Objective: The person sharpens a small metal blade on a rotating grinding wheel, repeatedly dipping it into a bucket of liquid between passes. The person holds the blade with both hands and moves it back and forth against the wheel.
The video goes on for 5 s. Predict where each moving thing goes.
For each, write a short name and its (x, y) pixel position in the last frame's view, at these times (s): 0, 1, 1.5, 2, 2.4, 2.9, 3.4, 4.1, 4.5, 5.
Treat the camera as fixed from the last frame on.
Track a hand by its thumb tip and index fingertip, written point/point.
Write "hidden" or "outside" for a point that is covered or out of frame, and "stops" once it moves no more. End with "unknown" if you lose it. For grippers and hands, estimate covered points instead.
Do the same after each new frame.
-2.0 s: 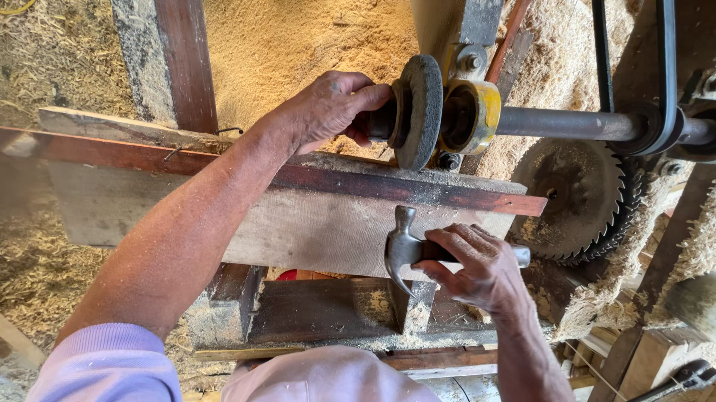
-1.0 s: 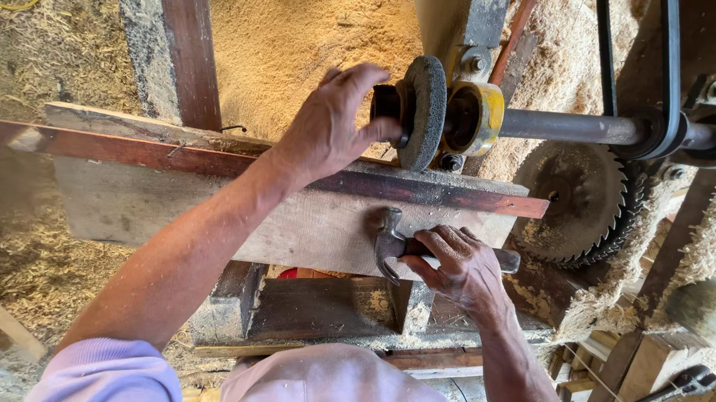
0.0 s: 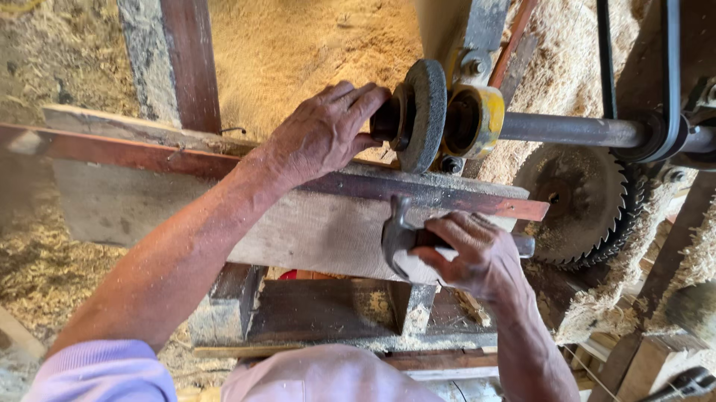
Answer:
claw hammer: (427, 238) (416, 246) (415, 271) (416, 267) (416, 265) (432, 243) (443, 240) (409, 245) (413, 268) (412, 270)
left hand: (373, 143)/(382, 91) (389, 157)/(383, 96) (380, 73)/(380, 73) (391, 118)/(384, 115) (399, 159)/(387, 102) (390, 144)/(389, 94) (388, 148)/(389, 100) (388, 129)/(382, 91) (384, 90)/(381, 95) (390, 144)/(384, 99)
right hand: (416, 246)/(428, 232) (408, 258)/(420, 238) (401, 287)/(417, 264) (402, 282)/(416, 259) (402, 278)/(418, 255) (421, 257)/(435, 233) (439, 256)/(438, 230) (396, 255)/(409, 241) (399, 282)/(415, 258) (397, 282)/(412, 258)

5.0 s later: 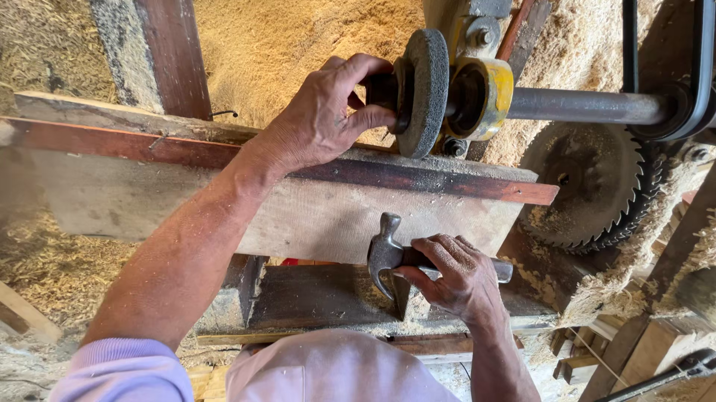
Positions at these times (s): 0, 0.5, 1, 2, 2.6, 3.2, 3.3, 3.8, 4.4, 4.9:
claw hammer: (413, 258) (415, 257) (419, 253) (414, 245) (417, 247) (413, 251) (412, 251) (409, 249) (427, 244) (428, 236)
left hand: (387, 126)/(381, 76) (385, 101)/(379, 51) (383, 126)/(387, 77) (376, 101)/(390, 80) (387, 123)/(371, 80) (367, 60)/(337, 95) (375, 73)/(369, 70) (372, 49)/(348, 110) (389, 123)/(391, 86) (388, 132)/(392, 74)
right hand: (397, 271)/(413, 246) (400, 273)/(416, 246) (404, 265)/(421, 243) (403, 251)/(412, 240) (404, 260)/(420, 237) (398, 265)/(415, 241) (399, 265)/(413, 239) (395, 264)/(411, 237) (413, 258)/(428, 231) (415, 251)/(431, 224)

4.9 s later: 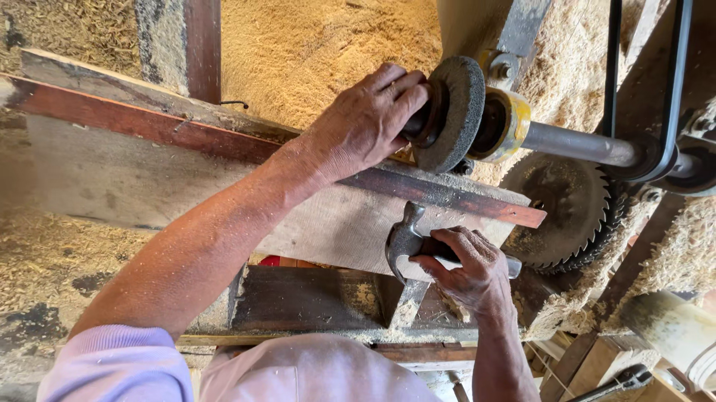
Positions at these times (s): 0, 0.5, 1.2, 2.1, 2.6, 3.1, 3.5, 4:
claw hammer: (431, 247) (435, 243) (426, 243) (423, 257) (458, 241) (428, 171) (427, 169) (428, 266)
grey grinding wheel on shaft: (451, 115) (452, 115) (451, 114) (449, 114) (449, 114) (457, 102) (453, 101) (452, 113)
left hand: (403, 144)/(419, 92) (406, 147)/(425, 91) (395, 144)/(416, 94) (421, 86)/(399, 80) (402, 133)/(402, 89) (412, 133)/(407, 99) (410, 132)/(407, 100) (425, 65)/(407, 109)
right hand: (417, 260)/(435, 236) (422, 251)/(435, 231) (413, 258)/(424, 237) (412, 267)/(423, 246) (436, 247)/(425, 238) (410, 184)/(396, 186) (409, 192)/(401, 194) (410, 272)/(401, 264)

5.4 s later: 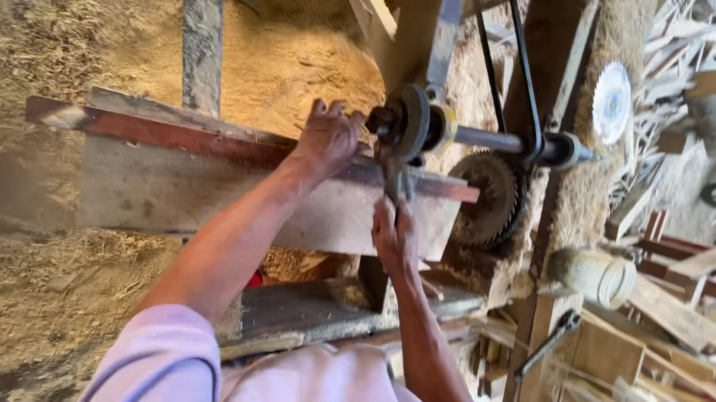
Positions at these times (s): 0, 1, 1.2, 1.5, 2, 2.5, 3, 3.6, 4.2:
claw hammer: (395, 190) (402, 356) (441, 350) (477, 321) (509, 337) (563, 355) stops
white plastic container: (593, 276) (593, 276) (593, 276) (593, 276) (593, 276) (593, 276) (581, 267) stops
left hand: (367, 151)/(355, 117) (330, 184)/(312, 149) (333, 199)/(319, 160) (349, 304)/(335, 273) (333, 308)/(316, 296) (349, 305)/(336, 294) (341, 302)/(323, 295) (343, 305)/(324, 302) (344, 303)/(320, 297)
right hand: (379, 201)/(376, 218) (400, 372)/(413, 369) (438, 363)/(440, 364) (473, 333)/(475, 329) (510, 348)/(506, 346) (601, 323)/(597, 320) (561, 264)/(562, 267) (565, 267)/(565, 267) (598, 270)/(593, 266)

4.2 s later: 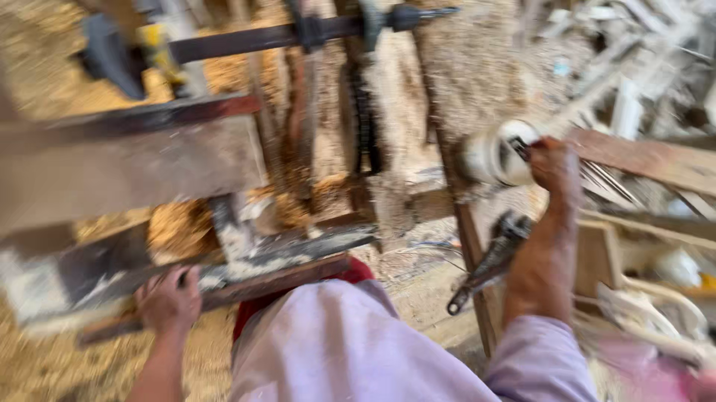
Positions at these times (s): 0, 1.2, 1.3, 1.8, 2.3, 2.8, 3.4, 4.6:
white plastic container: (500, 154) (223, 263) stops
small metal blade: (519, 147) (220, 214) (208, 216) (173, 219) (137, 140) (132, 113) (141, 104) (144, 108)
left hand: (196, 263)/(183, 264) (172, 262)/(170, 250) (158, 254)/(155, 240) (93, 207)/(111, 203) (119, 222)/(118, 217) (132, 124)/(122, 120) (127, 111)/(115, 102) (87, 156)/(71, 146)
right hand: (529, 148)/(527, 148) (235, 247)/(237, 242) (231, 251)/(234, 244) (234, 224)/(235, 219) (161, 146)/(175, 135) (168, 121)/(170, 113) (177, 114)/(183, 105) (195, 131)/(200, 119)

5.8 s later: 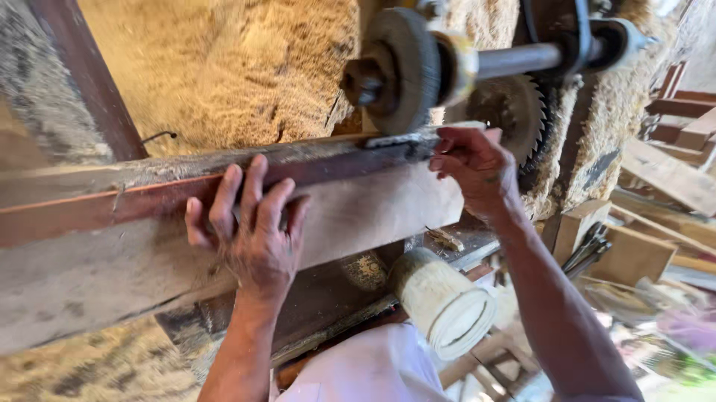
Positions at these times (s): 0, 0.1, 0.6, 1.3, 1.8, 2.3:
claw hammer: (588, 257) (588, 257) (588, 257) (588, 257) (603, 272) (499, 236)
left hand: (311, 196)/(287, 186) (312, 194)/(284, 183) (301, 176)/(268, 165) (288, 255)/(266, 251) (374, 181)/(327, 151) (386, 135)/(362, 122)
right hand: (441, 161)/(443, 139) (476, 172)/(479, 153) (493, 278)/(492, 269) (570, 268)/(570, 271) (572, 266)/(574, 264) (499, 243)/(499, 233)

